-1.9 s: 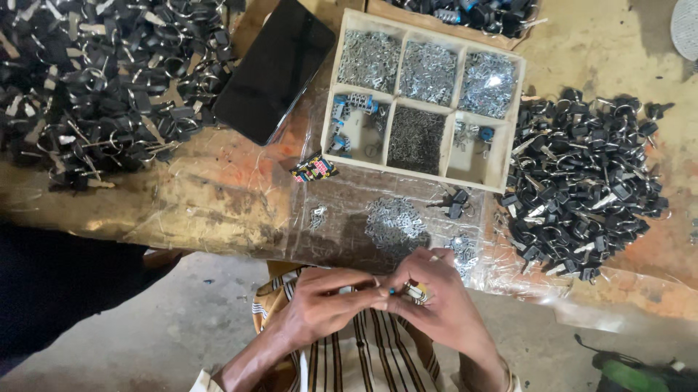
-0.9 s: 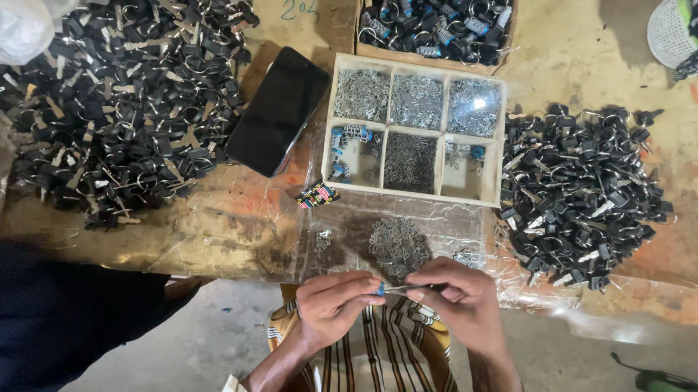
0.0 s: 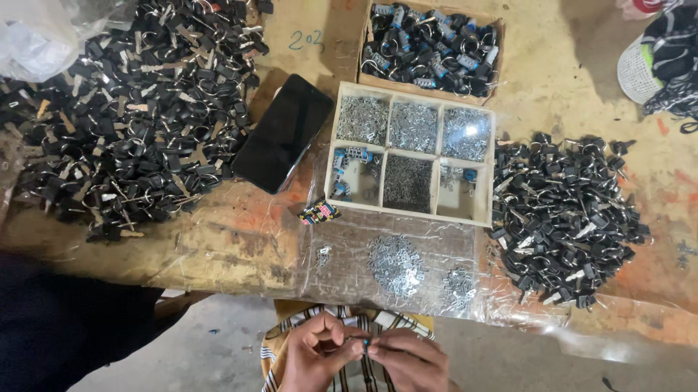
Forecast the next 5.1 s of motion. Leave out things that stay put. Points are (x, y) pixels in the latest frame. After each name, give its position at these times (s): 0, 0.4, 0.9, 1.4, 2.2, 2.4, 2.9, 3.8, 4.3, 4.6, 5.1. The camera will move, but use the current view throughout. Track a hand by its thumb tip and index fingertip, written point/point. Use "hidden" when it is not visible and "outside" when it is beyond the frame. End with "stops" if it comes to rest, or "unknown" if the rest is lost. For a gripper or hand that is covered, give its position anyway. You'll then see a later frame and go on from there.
blue-capped metal lock cylinder: (365, 343) (384, 346) hidden hidden hidden hidden hidden hidden hidden hidden hidden
blue-capped metal lock cylinder: hidden hidden hidden hidden hidden hidden (385, 152) (383, 118) (379, 121) (378, 124) (388, 126)
black-headed keys on a ring: hidden hidden hidden hidden (497, 247) (462, 246) hidden hidden hidden hidden hidden
left hand: (359, 340)/(338, 336) (364, 366)/(348, 350) (349, 362)/(335, 357) (317, 276)/(309, 273) (362, 168)/(357, 154) (355, 151)/(361, 142) (378, 158)/(384, 141) (379, 127)/(378, 112) (377, 129)/(376, 118) (378, 131)/(375, 121) (380, 136)/(378, 125)
right hand: (374, 357)/(374, 350) (420, 357)/(404, 342) (377, 60)/(375, 47) (509, 232)/(525, 208) (498, 257)/(498, 238) (462, 252)/(463, 236) (430, 188)/(433, 178) (398, 120)/(391, 110) (392, 124)/(386, 111) (394, 129)/(384, 114) (400, 125)/(399, 103)

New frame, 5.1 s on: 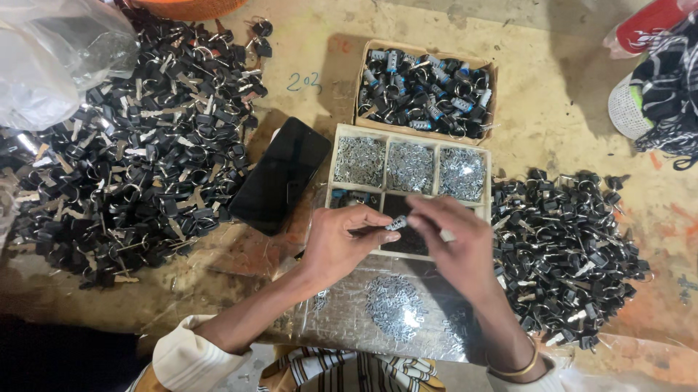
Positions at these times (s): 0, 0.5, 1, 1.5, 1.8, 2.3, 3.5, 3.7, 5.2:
blue-capped metal lock cylinder: (397, 223) (389, 229) (385, 230) (382, 228) (389, 219) (394, 221) stops
right hand: (411, 223)/(409, 202) (400, 229)/(392, 229) (396, 229)/(387, 229) (399, 226)/(390, 219) (405, 227)/(407, 218) (408, 217)/(406, 210) (399, 225)/(400, 221) (396, 226)/(398, 218) (409, 225)/(408, 218)

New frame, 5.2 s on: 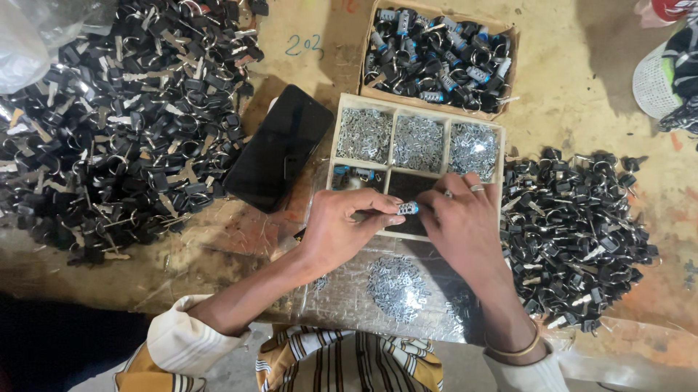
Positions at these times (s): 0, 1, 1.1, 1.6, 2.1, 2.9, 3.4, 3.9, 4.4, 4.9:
blue-capped metal lock cylinder: (407, 208) (403, 203) (403, 204) (403, 212) (403, 274) (376, 388) (385, 385) (381, 389) (304, 380) (303, 374)
left hand: (393, 215)/(393, 206) (392, 212)/(392, 203) (392, 213)/(392, 204) (392, 221)/(392, 213) (387, 288)/(384, 276) outside/(368, 382) outside/(376, 378) outside/(372, 382) (304, 391)/(294, 381) (301, 388)/(293, 374)
right hand: (423, 207)/(422, 200) (416, 202)/(414, 194) (416, 204)/(413, 194) (468, 226)/(458, 209) (473, 323)/(478, 309) (420, 391)/(435, 376) outside outside/(406, 389) outside/(324, 369) outside/(337, 377)

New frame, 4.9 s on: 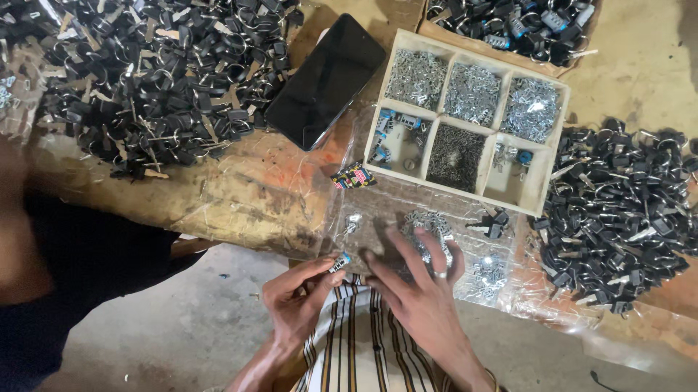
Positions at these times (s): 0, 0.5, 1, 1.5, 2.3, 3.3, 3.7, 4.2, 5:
blue-capped metal lock cylinder: (339, 262) (399, 279) (413, 285) (419, 287) (414, 283) (421, 290) (420, 289) (437, 303) (420, 288)
left hand: (336, 275)/(329, 261) (389, 290)/(385, 273) (406, 298)/(407, 290) (412, 298)/(409, 282) (403, 294)/(402, 279) (414, 301)/(411, 288) (413, 300)/(408, 286) (419, 319)/(427, 312) (411, 296)/(407, 285)
right hand: (376, 290)/(374, 264) (425, 287)/(424, 277) (422, 303)/(432, 291) (464, 310)/(486, 287) (426, 295)/(437, 281) (462, 311)/(470, 306) (435, 308)/(437, 297) (437, 321)/(451, 313) (456, 313)/(462, 305)

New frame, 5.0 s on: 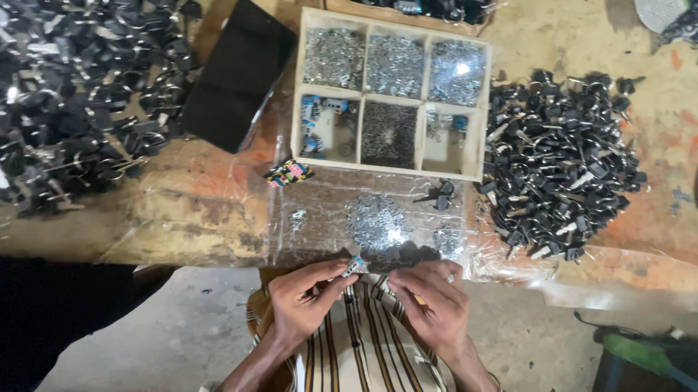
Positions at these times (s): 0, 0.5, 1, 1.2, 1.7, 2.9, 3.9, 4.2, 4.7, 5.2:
blue-capped metal lock cylinder: (353, 267) (345, 270) (270, 260) (257, 257) (311, 258) (346, 290) (352, 284) (330, 287) outside hidden
black-headed keys on a ring: (440, 195) (440, 195) (440, 195) (440, 195) (440, 195) (434, 192) (384, 265) (377, 262) outside hidden
left hand: (346, 278)/(339, 267) (340, 281)/(335, 269) (272, 272)/(259, 261) (258, 270)/(244, 258) (306, 272)/(299, 259) (341, 292)/(338, 281) (351, 285)/(351, 269) (336, 284)/(329, 271) (308, 281)/(292, 268) (311, 268)/(302, 251)
right hand: (393, 285)/(395, 276) (356, 279)/(365, 264) (294, 263)/(289, 233) (281, 267)/(290, 247) (354, 258)/(348, 245) (413, 226)/(422, 206) (368, 283)/(370, 270) (341, 294)/(341, 281) outside (483, 155)/(485, 131)

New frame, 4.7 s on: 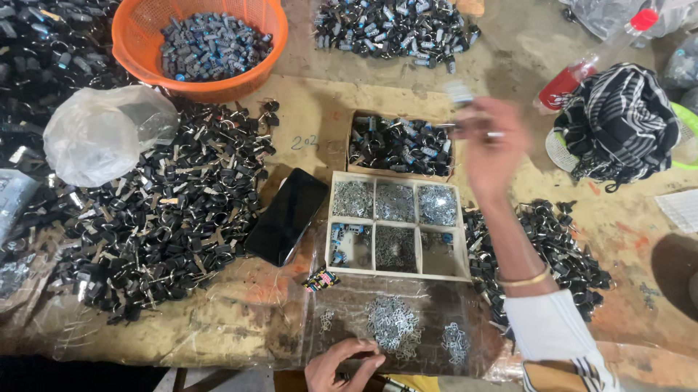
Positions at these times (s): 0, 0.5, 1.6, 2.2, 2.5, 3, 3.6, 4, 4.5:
blue-capped metal lock cylinder: hidden hidden hidden (396, 221) (396, 217) (394, 193) stops
black-headed keys on a ring: hidden hidden (463, 285) (459, 271) hidden hidden hidden hidden hidden
left hand: (379, 350)/(368, 339) (382, 337)/(376, 323) (378, 231)/(385, 217) (391, 229)/(398, 217) (393, 225)/(395, 210) (390, 201)/(391, 189) stops
right hand: (445, 135)/(445, 125) (488, 253)/(485, 238) (459, 292)/(453, 283) (461, 263)/(458, 253) (417, 237)/(422, 230) (409, 197)/(411, 190) (407, 196)/(400, 191) (402, 197)/(396, 190) (403, 201)/(401, 191)

